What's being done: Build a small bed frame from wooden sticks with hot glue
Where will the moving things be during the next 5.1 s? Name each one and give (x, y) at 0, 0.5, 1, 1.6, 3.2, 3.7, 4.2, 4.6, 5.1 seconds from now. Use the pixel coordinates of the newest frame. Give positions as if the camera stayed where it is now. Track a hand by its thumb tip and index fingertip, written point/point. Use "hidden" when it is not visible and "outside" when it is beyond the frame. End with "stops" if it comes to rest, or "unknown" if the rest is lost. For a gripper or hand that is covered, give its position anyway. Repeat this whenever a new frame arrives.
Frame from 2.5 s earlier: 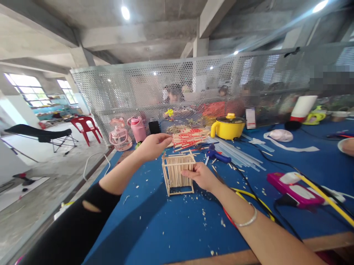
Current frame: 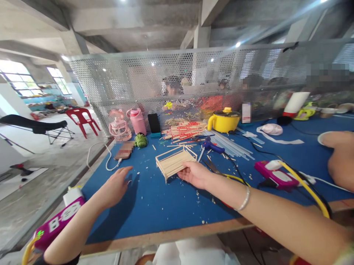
wooden stick bed frame: (175, 163) (176, 164) (173, 166) (170, 172) (174, 175) stops
long wooden stick: hidden hidden hidden (188, 151) hidden (179, 168) (179, 167) (181, 168) (183, 165)
left hand: (127, 181)/(133, 168) (151, 172)/(150, 174) (157, 163)/(156, 163) (156, 171)/(155, 166) (158, 162)/(160, 166) stops
right hand: (181, 166)/(181, 164) (203, 165)/(196, 152) (196, 152)/(197, 153) (186, 155)/(187, 154) unknown

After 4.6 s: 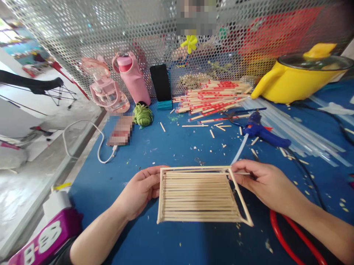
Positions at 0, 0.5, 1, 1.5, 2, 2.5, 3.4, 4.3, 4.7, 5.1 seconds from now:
wooden stick bed frame: (200, 195) (200, 195) (195, 196) (189, 191) (189, 190) (191, 191) (193, 190) (189, 195) stops
long wooden stick: (208, 174) (212, 169) outside (294, 188) (276, 197) (235, 176) (202, 170) (196, 170) stops
right hand: (231, 172)/(230, 175) (238, 162)/(238, 167) (302, 217)/(289, 209) (320, 212)/(298, 203) (328, 203)/(300, 193) (268, 182)/(265, 184) (217, 172)/(227, 173) (225, 171)/(221, 172) (224, 171)/(222, 173) (228, 168)/(221, 169)

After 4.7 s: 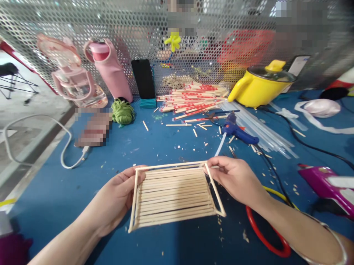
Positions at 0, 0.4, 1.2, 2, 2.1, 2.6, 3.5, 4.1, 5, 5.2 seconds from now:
wooden stick bed frame: (174, 194) (175, 195) (173, 195) (176, 192) (175, 194) (177, 192) (170, 218) stops
long wooden stick: (181, 169) (180, 169) (178, 169) (182, 167) (182, 167) (183, 167) (183, 167) (180, 168) outside outside
left hand: (149, 174)/(153, 167) (149, 174)/(153, 168) (150, 176)/(153, 170) (149, 173)/(156, 170) (149, 173)/(156, 170) (137, 167)/(151, 166) (154, 196)/(143, 159) (202, 229)/(209, 216) outside outside
right hand: (206, 168)/(204, 170) (209, 165)/(203, 166) (210, 165)/(205, 168) (208, 163)/(204, 166) (208, 164)/(204, 167) (208, 164)/(202, 166) (210, 167)/(203, 171) (208, 168)/(205, 173) outside outside

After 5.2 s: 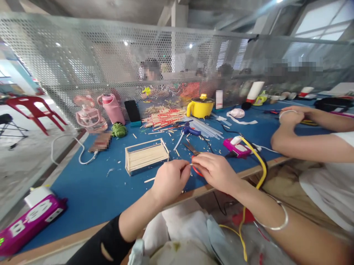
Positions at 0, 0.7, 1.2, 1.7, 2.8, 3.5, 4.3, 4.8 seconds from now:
long wooden stick: (169, 172) (174, 169) (172, 176) (169, 176) (175, 184) (172, 191) (154, 183) (171, 157)
scissors with red and yellow handles: (196, 156) (214, 160) (213, 173) (223, 176) (204, 178) (212, 161) (190, 155) (190, 155)
left hand: (189, 166)/(190, 173) (182, 163)/(183, 167) (181, 161)/(182, 165) (178, 161)/(179, 164) (186, 169)/(189, 172) (181, 182)/(183, 193) (171, 181)/(175, 189) unknown
right hand: (195, 164)/(191, 165) (213, 165)/(207, 160) (204, 167)/(210, 179) (209, 166)/(218, 182) (207, 192)/(210, 186) (198, 160)/(206, 168) (194, 139)/(198, 138) (186, 129)/(186, 124)

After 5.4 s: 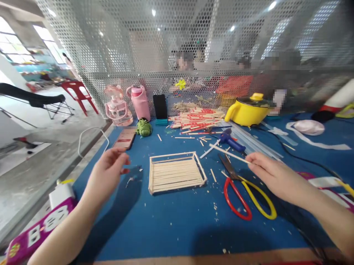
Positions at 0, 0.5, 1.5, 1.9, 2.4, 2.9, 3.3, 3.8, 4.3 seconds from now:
long wooden stick: (232, 155) (188, 155) (180, 161) (180, 161) (179, 163) stops
left hand: (135, 155)/(131, 151) (161, 160)/(161, 159) (159, 163)/(162, 160) (159, 163)/(164, 160) (162, 163)/(165, 163) (166, 164)/(166, 167) (164, 167)/(164, 166) (163, 165)/(167, 165) (159, 169)/(163, 165)
right hand: (243, 163)/(241, 165) (205, 155)/(205, 159) (201, 159)/(200, 162) (200, 159)/(197, 162) (197, 160)/(194, 162) (199, 159)/(200, 163) (199, 159)/(200, 161) (198, 159)/(199, 162) (205, 155)/(203, 153)

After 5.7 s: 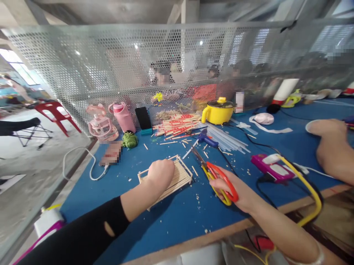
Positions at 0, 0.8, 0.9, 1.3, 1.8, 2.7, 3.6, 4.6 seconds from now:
long wooden stick: hidden hidden hidden (164, 173) (172, 174) (180, 185) (181, 195) (187, 203)
scissors with red and yellow handles: (214, 177) (221, 177) (220, 178) (219, 175) (216, 184) (215, 191) (215, 203) (223, 181)
left hand: (167, 167)/(169, 171) (171, 172)/(174, 172) (172, 175)/(177, 174) (175, 178)/(176, 181) (186, 160)/(188, 165) (190, 176)/(197, 179) (192, 189)/(199, 194) (193, 200)/(204, 183)
right hand: (209, 181)/(204, 173) (215, 184)/(213, 177) (213, 184)/(210, 173) (216, 187)/(210, 169) (210, 193)/(197, 173) (206, 203)/(204, 191) (213, 209)/(206, 197) (213, 179)/(217, 178)

